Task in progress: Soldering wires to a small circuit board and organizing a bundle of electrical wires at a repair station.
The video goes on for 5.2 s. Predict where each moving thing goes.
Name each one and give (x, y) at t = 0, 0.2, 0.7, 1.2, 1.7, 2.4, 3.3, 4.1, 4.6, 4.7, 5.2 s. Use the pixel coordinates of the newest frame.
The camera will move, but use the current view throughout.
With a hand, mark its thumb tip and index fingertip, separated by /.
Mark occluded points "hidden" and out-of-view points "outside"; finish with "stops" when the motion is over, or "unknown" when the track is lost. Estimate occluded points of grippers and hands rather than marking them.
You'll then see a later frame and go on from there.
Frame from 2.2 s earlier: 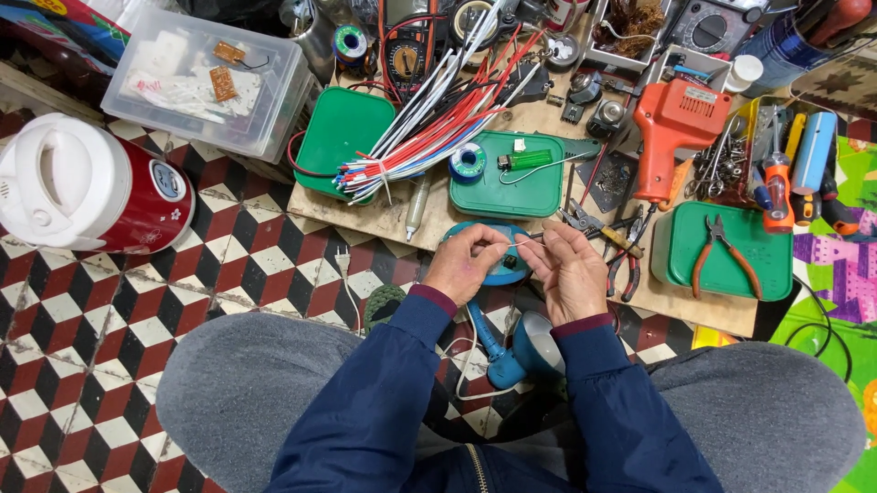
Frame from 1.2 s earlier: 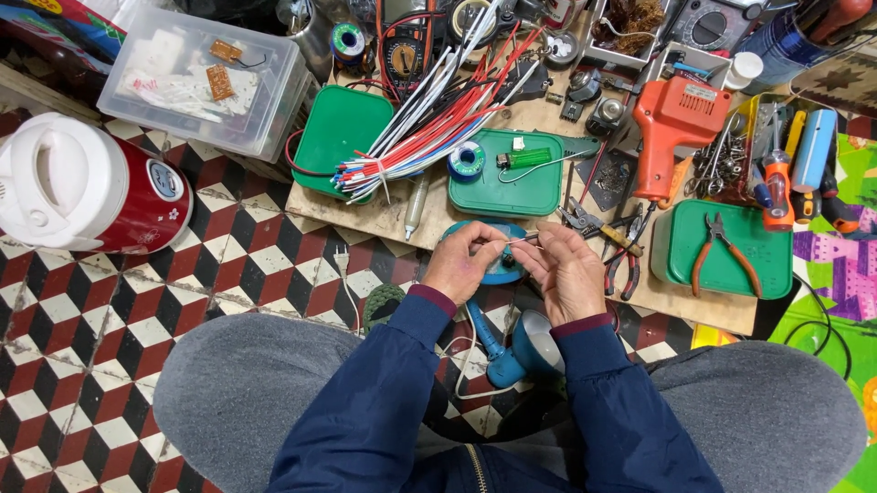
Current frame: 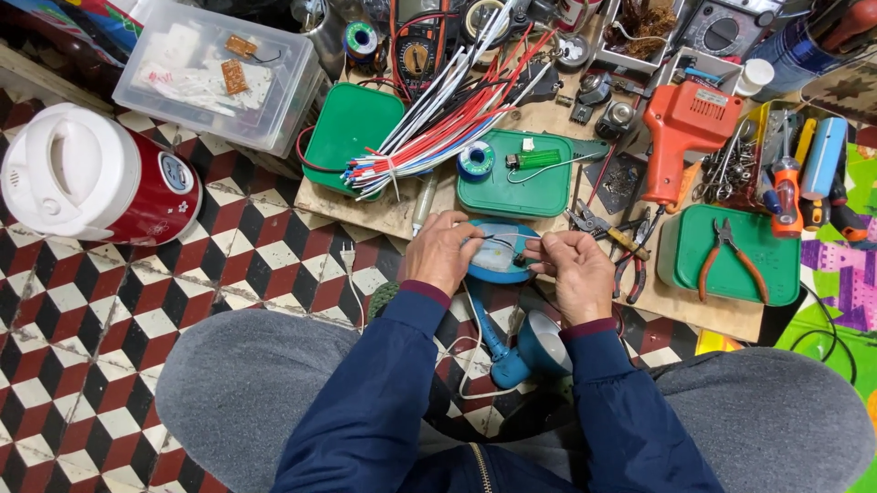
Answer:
blue desk lamp with wires: (499, 260) (496, 261) (501, 258) (494, 264) (499, 266) (542, 285) (571, 286) (567, 287) (563, 283) (560, 282) (561, 273)
left hand: (478, 242)/(479, 239) (463, 238)/(464, 236) (462, 237)/(468, 230) (471, 246)/(476, 240) (473, 246)/(480, 248) (515, 257)/(511, 239) (532, 256)/(549, 248) (536, 261)/(540, 263) (542, 264)/(540, 261) (538, 260)/(536, 259) (528, 250)/(524, 254)
right hand: (551, 236)/(551, 238) (554, 232)/(553, 236) (571, 239)/(573, 238) (505, 258)/(504, 234) (506, 253)/(504, 242) (565, 271)/(559, 259) (596, 270)/(591, 254) (576, 276)/(576, 264) (563, 267)/(566, 248) (568, 260)/(565, 240) (542, 158)/(539, 145)

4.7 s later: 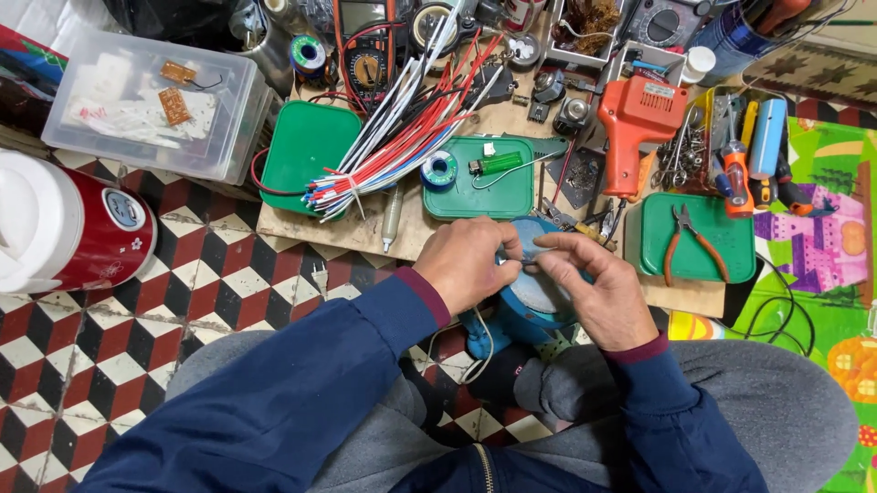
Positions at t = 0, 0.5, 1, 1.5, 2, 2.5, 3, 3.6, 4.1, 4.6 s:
green lighter: (496, 164) (494, 158) (483, 166) (607, 201) (548, 259) (544, 260) (549, 260) (548, 260) (541, 256) (541, 257)
left hand: (513, 264)/(510, 263) (502, 254)/(498, 259) (497, 251)/(491, 266) (491, 249)/(492, 251) (499, 254)/(498, 249) (502, 260)/(501, 257) (503, 260)/(503, 255) (503, 259)/(502, 254) (494, 252)/(503, 235) (487, 256)/(493, 220)
right hand: (541, 262)/(537, 242) (506, 162)/(502, 149) (490, 171)/(484, 154) (613, 201)/(586, 183) (533, 238)/(534, 272) (547, 234)/(542, 271) (548, 235)/(545, 270) (549, 234)/(545, 271) (539, 243)/(547, 271) (541, 241)/(550, 268)

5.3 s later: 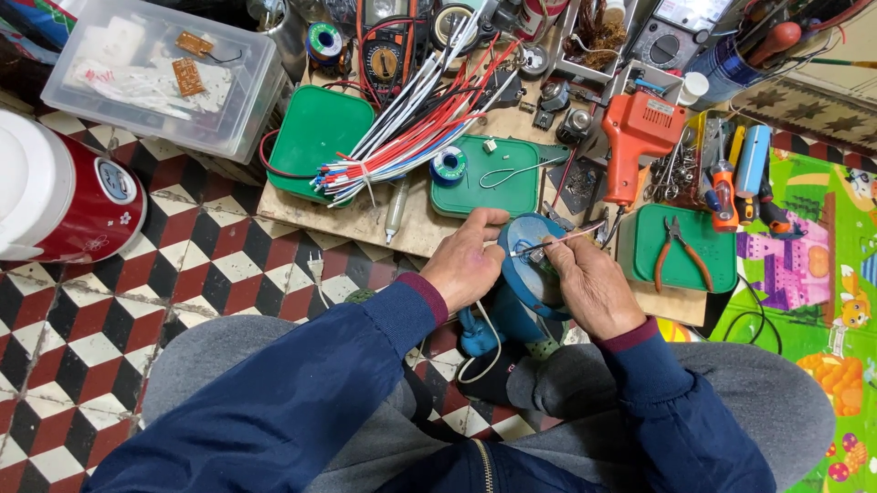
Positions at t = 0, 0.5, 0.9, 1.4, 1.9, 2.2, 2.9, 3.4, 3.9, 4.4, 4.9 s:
green lighter: (548, 262) (561, 272) (571, 281) (575, 262) (578, 243) (576, 240) (554, 247) (550, 250) (554, 250) (595, 161) (505, 155)
left hand: (494, 252)/(503, 219) (511, 254)/(524, 228) (528, 261)/(532, 247) (520, 257)/(516, 254) (518, 258)/(513, 254) (520, 261)/(514, 252) (513, 254)/(507, 251) (515, 254)/(504, 239) (517, 255)/(504, 239) (507, 259)/(516, 247) (494, 257)/(498, 241)
right hand: (547, 242)/(545, 262) (570, 258)/(566, 268) (578, 278)/(567, 294) (564, 261)/(557, 291) (552, 246)/(564, 261) (550, 242)/(561, 254) (548, 238)/(547, 271) (558, 234)/(555, 258) (561, 231)/(557, 257) (588, 173)/(587, 152) (522, 150)/(510, 126)

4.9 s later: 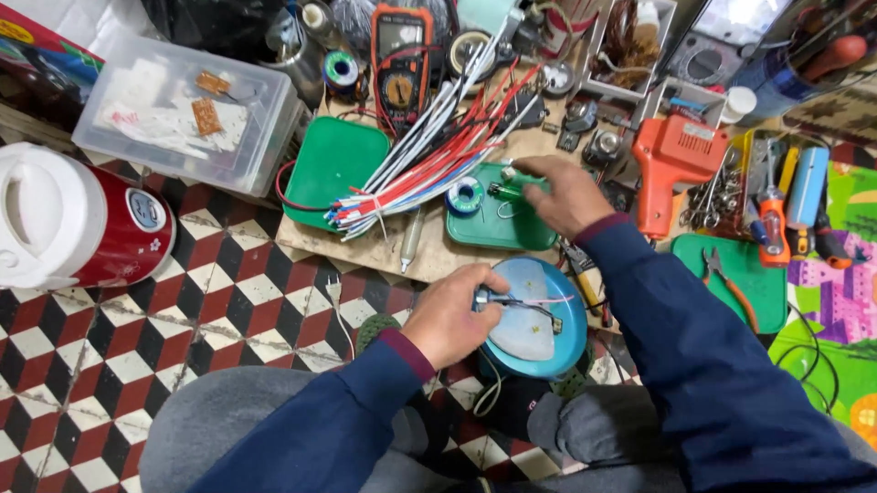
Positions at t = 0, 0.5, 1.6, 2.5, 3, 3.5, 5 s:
blue desk lamp with wires: (529, 323) (521, 324) (516, 313) (514, 314) (512, 308) (512, 306) (500, 308)
left hand: (497, 310)/(503, 291) (483, 286)/(489, 271) (484, 284)/(474, 270) (498, 290)/(474, 269) (496, 295)/(473, 251) (507, 309)/(509, 285) (491, 295)/(481, 303)
right hand: (528, 189)/(515, 164) (556, 320)/(544, 309) (535, 336)/(532, 327) (540, 325)/(542, 322) (542, 318)/(547, 309) (545, 310)/(540, 302) (516, 291)/(507, 280)

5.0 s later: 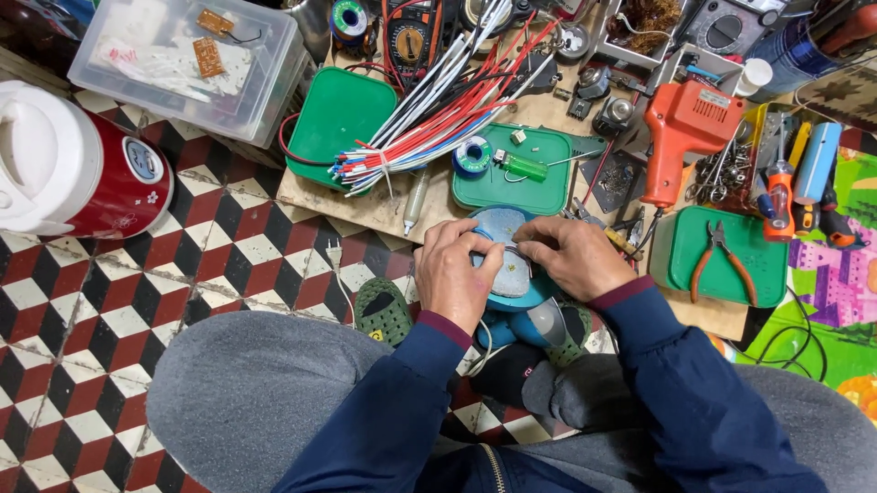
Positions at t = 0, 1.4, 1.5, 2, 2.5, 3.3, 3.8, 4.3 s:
right hand: (526, 247)/(517, 237) (543, 294)/(535, 292) (544, 289)/(536, 288) (510, 280)/(505, 275) (516, 274)/(526, 269) (534, 241)/(519, 228) (514, 243)/(508, 237) (518, 242)/(513, 235)

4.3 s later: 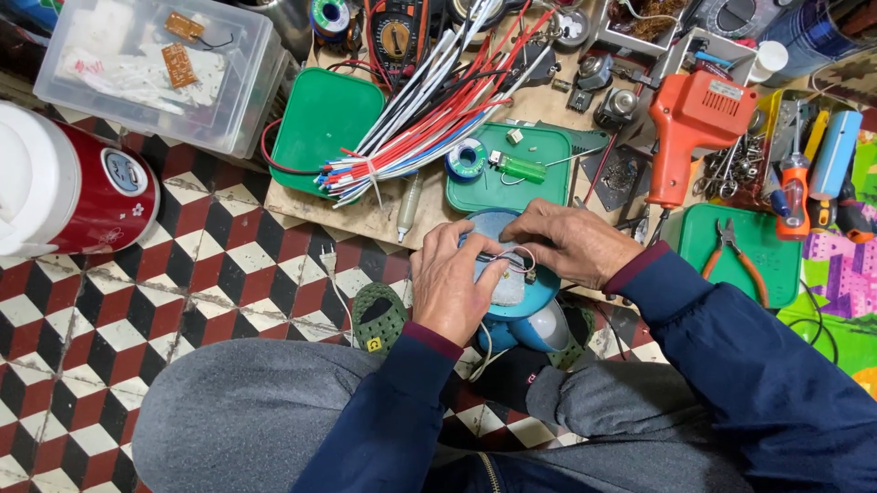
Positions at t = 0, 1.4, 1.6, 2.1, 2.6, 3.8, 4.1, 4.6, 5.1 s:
blue desk lamp with wires: (511, 270) (503, 273) (502, 273) (502, 272) (503, 277) (530, 370) (533, 359) (553, 384) (552, 384)
left hand: (507, 267)/(497, 256) (507, 252)/(492, 262) (505, 257)/(490, 261) (505, 256)/(490, 254) (498, 269)/(491, 264) (535, 415)/(477, 321) (558, 362)/(489, 301) (556, 386)/(533, 297) (572, 379)/(566, 371)
right hand: (517, 249)/(511, 241) (515, 268)/(526, 280) (546, 262)/(540, 249) (539, 265)/(540, 261) (556, 302)/(551, 301) (605, 354)/(599, 344) (601, 355)/(597, 351) (599, 378)/(605, 372) (593, 377)/(600, 370)

